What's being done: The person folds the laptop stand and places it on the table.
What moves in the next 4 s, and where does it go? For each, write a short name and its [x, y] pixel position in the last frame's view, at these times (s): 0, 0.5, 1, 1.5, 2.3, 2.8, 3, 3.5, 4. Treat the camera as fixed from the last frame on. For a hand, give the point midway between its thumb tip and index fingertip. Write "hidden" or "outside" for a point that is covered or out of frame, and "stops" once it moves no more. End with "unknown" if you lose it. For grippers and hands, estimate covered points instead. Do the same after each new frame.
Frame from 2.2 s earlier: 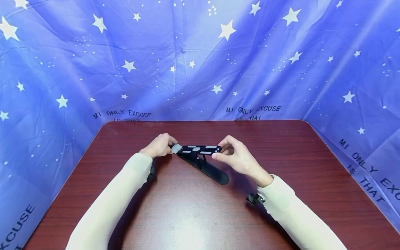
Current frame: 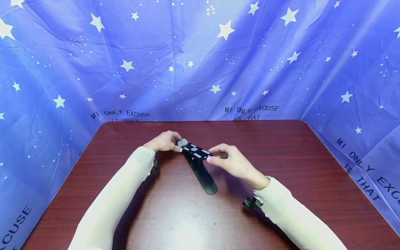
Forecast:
left hand: [184, 145] [187, 144] [191, 143] [193, 142] [188, 150] [192, 159] stops

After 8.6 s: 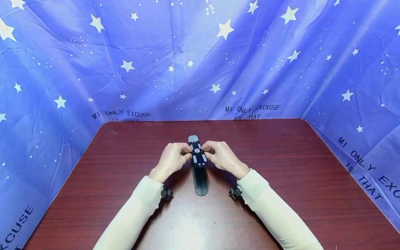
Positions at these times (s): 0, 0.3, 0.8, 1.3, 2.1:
left hand: [194, 154] [194, 158] [193, 162] [194, 166] [195, 169]
right hand: [205, 154] [205, 156] [205, 161] [205, 163] [205, 168]

